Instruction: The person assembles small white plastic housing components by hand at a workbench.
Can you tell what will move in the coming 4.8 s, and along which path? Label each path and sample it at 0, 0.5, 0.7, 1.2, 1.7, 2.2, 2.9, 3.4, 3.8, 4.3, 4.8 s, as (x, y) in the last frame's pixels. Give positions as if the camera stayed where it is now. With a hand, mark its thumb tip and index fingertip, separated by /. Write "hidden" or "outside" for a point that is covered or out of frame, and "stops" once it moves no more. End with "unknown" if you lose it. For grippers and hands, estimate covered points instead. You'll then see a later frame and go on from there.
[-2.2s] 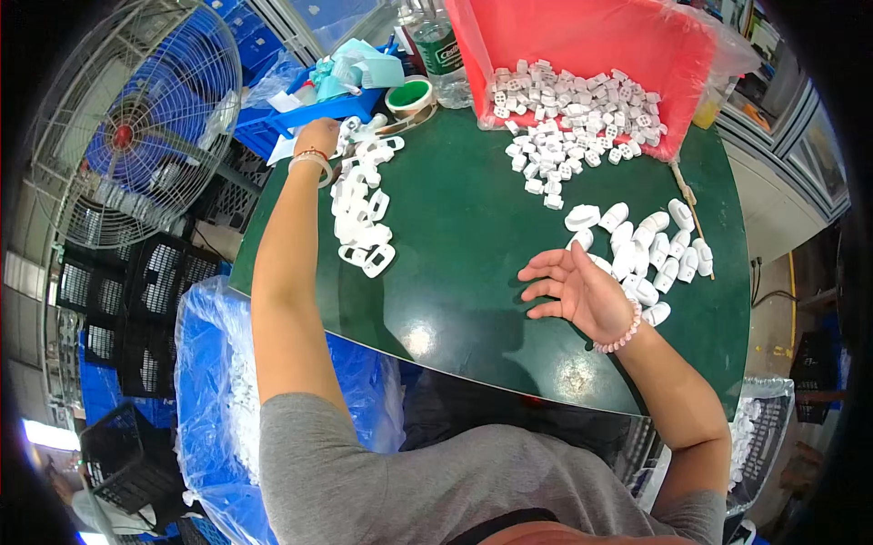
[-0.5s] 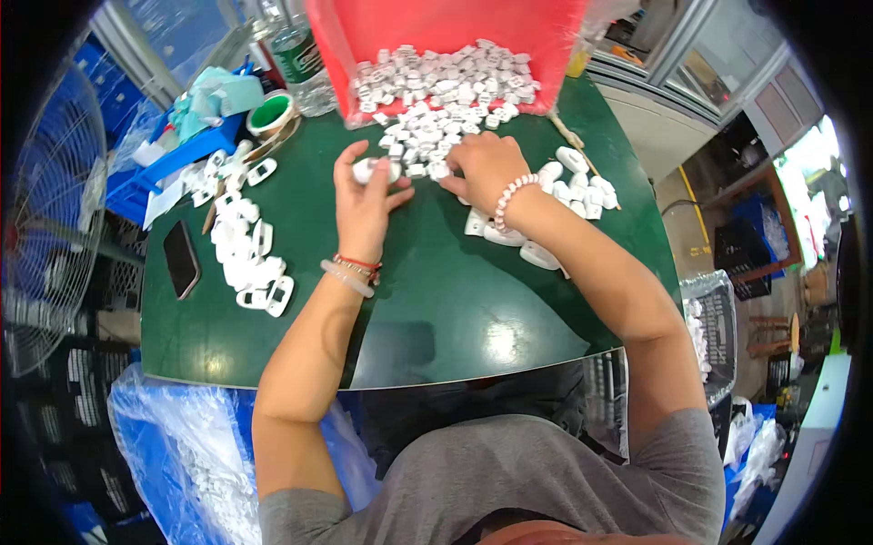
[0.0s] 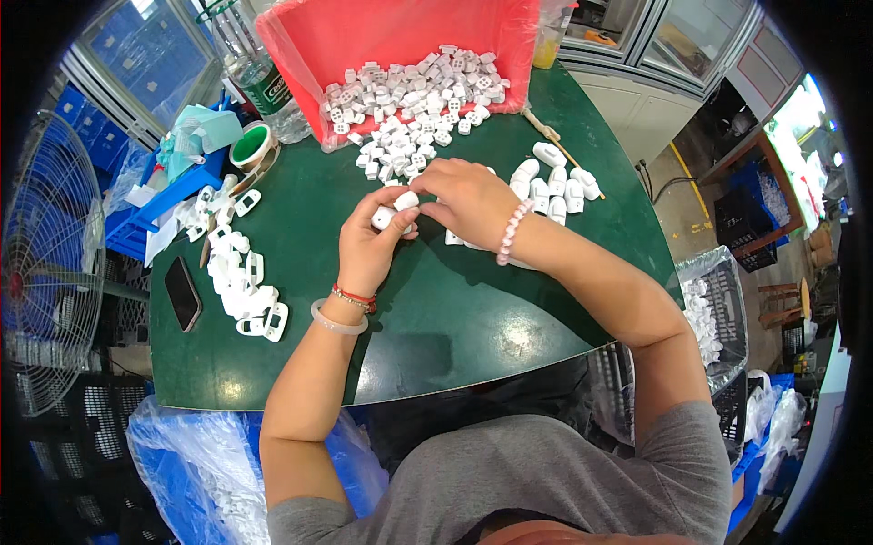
wooden stick with cloth-wrapped tip: (561, 147) (554, 134) (529, 122) (461, 188) (521, 128) stops
white oval plastic housing: (390, 214) (393, 213) (387, 215) (386, 215) (390, 214) (403, 222) (401, 212) (437, 233) (418, 220) (420, 220) (431, 207)
small white plastic insert: (406, 200) (413, 197) (407, 200) (407, 200) (410, 199) (431, 213) (444, 207) (433, 213) (424, 218) (422, 220) (433, 210)
left hand: (413, 211)/(405, 189) (417, 212)/(408, 190) (410, 215)/(403, 192) (412, 214)/(404, 193) (414, 213)/(406, 193) (433, 231)/(420, 189) (419, 228)/(390, 196) (451, 257)/(430, 218) (438, 240)/(414, 207) (433, 238)/(411, 207) (415, 219)/(412, 191)
right hand: (425, 207)/(424, 189) (549, 139)/(561, 135) (526, 132)/(531, 124) (479, 185)/(481, 178) (519, 135)/(521, 127) (445, 203)/(435, 214) (458, 186)/(449, 202) (457, 184)/(448, 228) (455, 200)/(439, 220) (448, 207)/(432, 219) (450, 205)/(442, 211)

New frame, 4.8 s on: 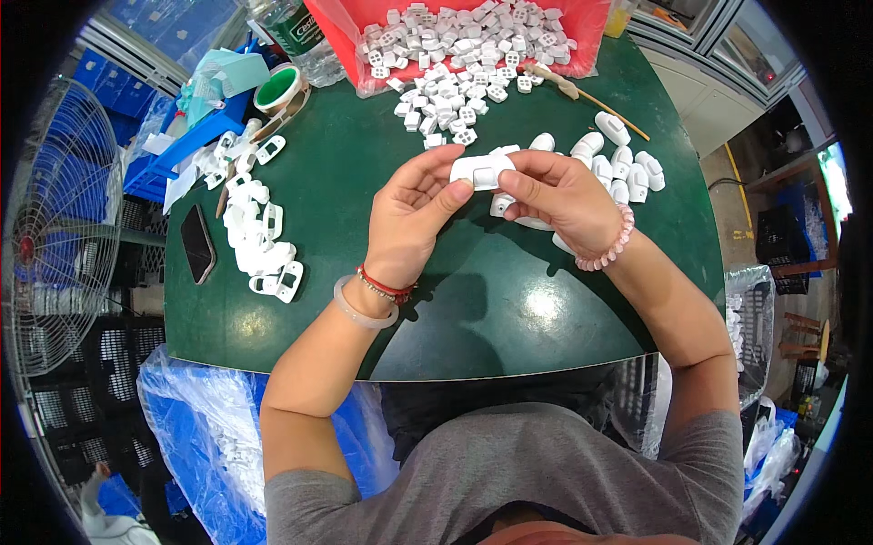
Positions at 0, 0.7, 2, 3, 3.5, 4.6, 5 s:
small white plastic insert: (484, 176) (487, 185) (475, 191) hidden hidden hidden hidden
small white plastic insert: hidden hidden hidden hidden (491, 132) (513, 175) (508, 180)
left hand: (462, 184)/(461, 151) (465, 195)/(468, 160) (454, 196)/(438, 165) (311, 131)/(294, 118) (267, 143)/(267, 142) (480, 208)/(457, 159) (490, 215)/(470, 179)
right hand: (506, 174)/(493, 177) (508, 187)/(493, 179) (495, 188)/(490, 184) (510, 97)/(508, 83) (515, 126)/(500, 131) (539, 168)/(515, 163) (531, 174)/(510, 176)

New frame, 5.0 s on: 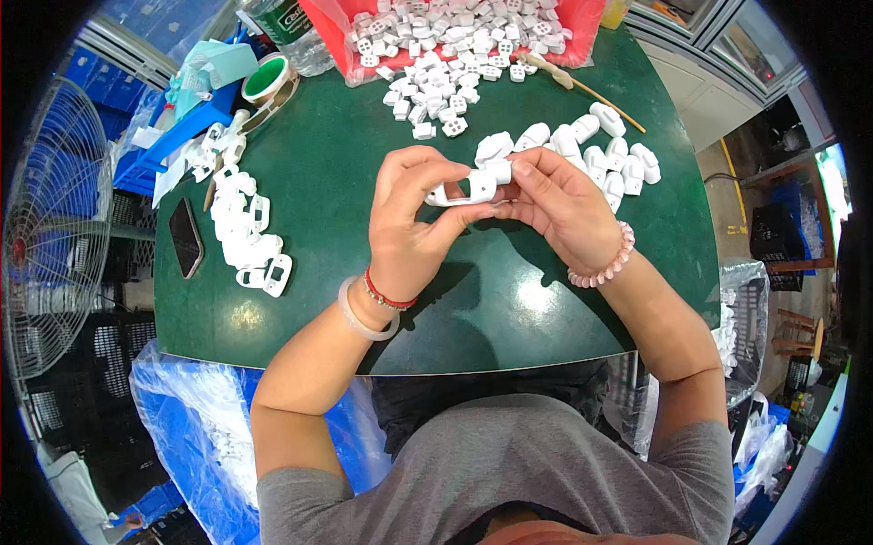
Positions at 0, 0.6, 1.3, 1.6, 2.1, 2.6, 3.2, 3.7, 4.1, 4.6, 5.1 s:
white oval plastic housing: (461, 189) (467, 195) (484, 172) (486, 174) (490, 176) (487, 163) hidden hidden hidden hidden hidden
small white plastic insert: (498, 170) (470, 194) (489, 177) (488, 179) (491, 182) (490, 169) hidden hidden hidden hidden hidden
white oval plastic housing: hidden hidden hidden hidden hidden hidden hidden (264, 137) (457, 140) (449, 156) (477, 188)
small white plastic insert: hidden hidden hidden hidden hidden hidden hidden hidden hidden (507, 159) (489, 182)
left hand: (479, 206)/(458, 169) (485, 212)/(463, 176) (471, 186)/(475, 163) (462, 180)/(476, 172) (462, 182)/(482, 181) (466, 182)/(471, 167) (242, 150)/(229, 149) (268, 156)/(249, 145) (442, 172)/(434, 133) (445, 181)/(436, 135) (471, 211)/(471, 169)
right hand: (521, 164)/(500, 167) (510, 183)/(490, 190) (516, 175)/(490, 166) (514, 179)/(493, 169) (514, 182)/(492, 177) (523, 161)/(510, 158) (602, 117)/(604, 115) (485, 90)/(482, 81) (485, 96)/(486, 84) (511, 180)/(512, 147) (515, 196)/(495, 160)

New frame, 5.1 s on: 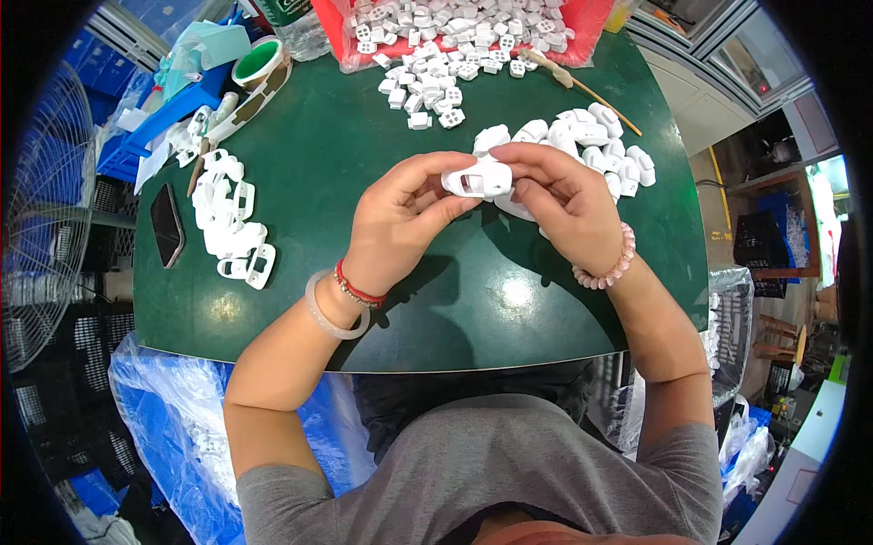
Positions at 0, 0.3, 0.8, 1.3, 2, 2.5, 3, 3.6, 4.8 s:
white oval plastic housing: hidden hidden hidden hidden hidden hidden hidden (226, 105) (457, 175)
small white plastic insert: hidden hidden hidden hidden hidden hidden hidden (457, 93) (503, 164)
left hand: (468, 204)/(470, 160) (467, 207)/(469, 161) (470, 209)/(470, 165) (468, 206)/(472, 166) (460, 195)/(453, 167) (404, 149)/(383, 112) (210, 153)/(205, 152) (231, 119)/(218, 124) (453, 194)/(447, 162)
right hand: (515, 190)/(496, 152) (507, 188)/(488, 161) (508, 185)/(482, 181) (512, 177)/(491, 187) (513, 176)/(494, 190) (591, 115)/(588, 122) (496, 112)/(497, 97) (465, 97)/(460, 83) (496, 182)/(483, 149)

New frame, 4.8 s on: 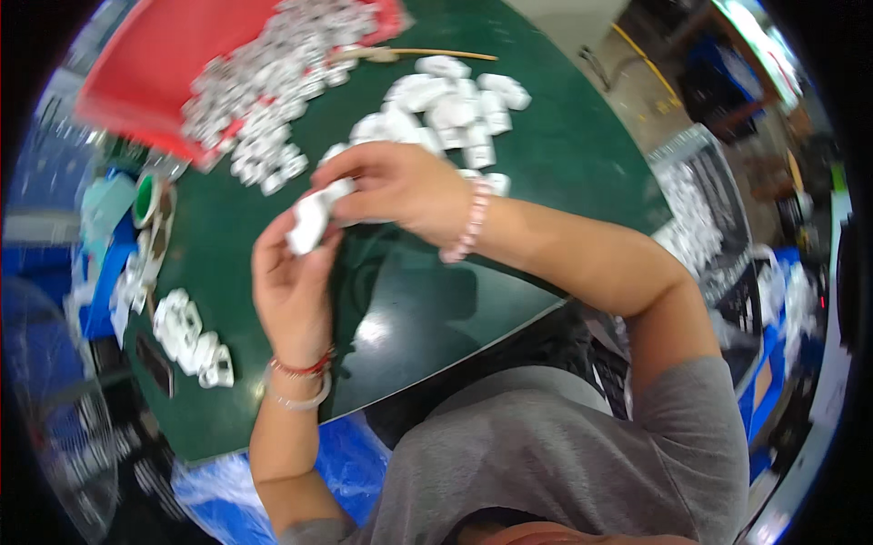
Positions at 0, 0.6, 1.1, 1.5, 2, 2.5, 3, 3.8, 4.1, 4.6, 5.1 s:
white oval plastic housing: (308, 223) (324, 233) (331, 228) (330, 213) (334, 211) (333, 219) (417, 82) hidden hidden hidden hidden
small white plastic insert: (340, 189) (335, 209) (332, 226) (336, 211) (339, 215) (340, 225) (422, 87) hidden hidden hidden hidden
white oval plastic housing: hidden hidden hidden hidden hidden hidden hidden (186, 287) (177, 285) (303, 216) (298, 231)
small white plastic insert: hidden hidden hidden hidden hidden hidden hidden hidden (289, 132) (305, 158) (331, 200)
left hand: (311, 244)/(296, 218) (345, 244)/(314, 213) (344, 239)/(318, 214) (323, 235)/(315, 198) (312, 232)/(331, 206) (311, 240)/(338, 217) (271, 233)/(255, 202) (179, 283)/(177, 279) (179, 278)/(172, 277) (329, 236)/(281, 196) (320, 241)/(286, 215)
right hand: (337, 214)/(319, 186) (348, 222)/(330, 198) (358, 205)/(340, 210) (352, 205)/(340, 199) (354, 209)/(336, 207) (353, 212)/(337, 219) (419, 73)/(416, 73) (303, 146)/(306, 127) (290, 139)/(299, 117) (329, 171)/(341, 188) (346, 188)/(338, 200)

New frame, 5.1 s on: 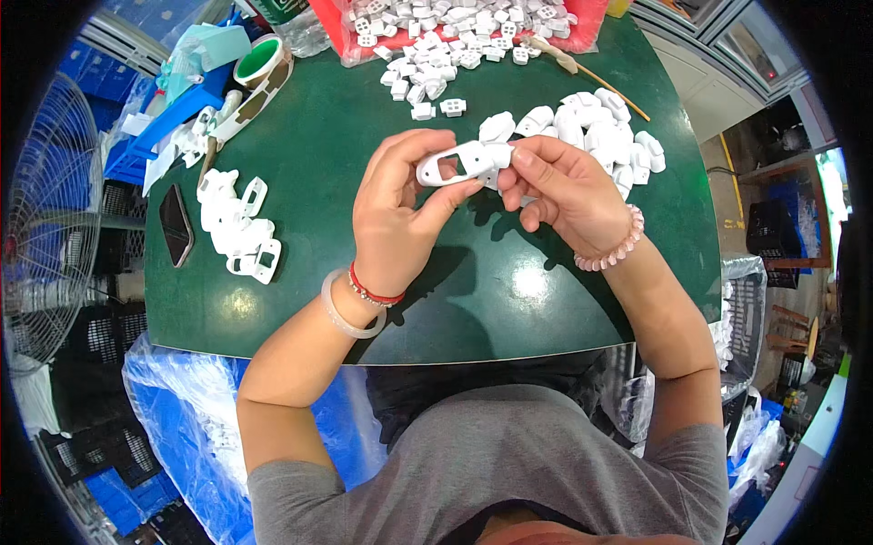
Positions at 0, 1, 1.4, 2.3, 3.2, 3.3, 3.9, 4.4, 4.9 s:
white oval plastic housing: (454, 165) (487, 202) (474, 183) (487, 166) (487, 171) (487, 172) (462, 174) (455, 184) (482, 164)
small white plastic insert: (499, 155) (491, 199) (476, 183) (490, 174) (489, 179) (491, 180) hidden hidden hidden
left hand: (467, 185)/(454, 144) (499, 229)/(497, 181) (487, 208)/(481, 162) (461, 178)/(451, 147) (467, 187)/(451, 156) (465, 192)/(452, 161) (441, 200)/(442, 156) (423, 192)/(437, 158) (454, 191)/(450, 145)
right hand: (525, 154)/(502, 160) (511, 157)/(500, 194) (516, 174)/(488, 176) (519, 165)/(497, 167) (513, 174)/(491, 165) (513, 172)/(490, 166) (470, 192)/(477, 183) (471, 196)/(456, 191) (484, 183)/(481, 171)

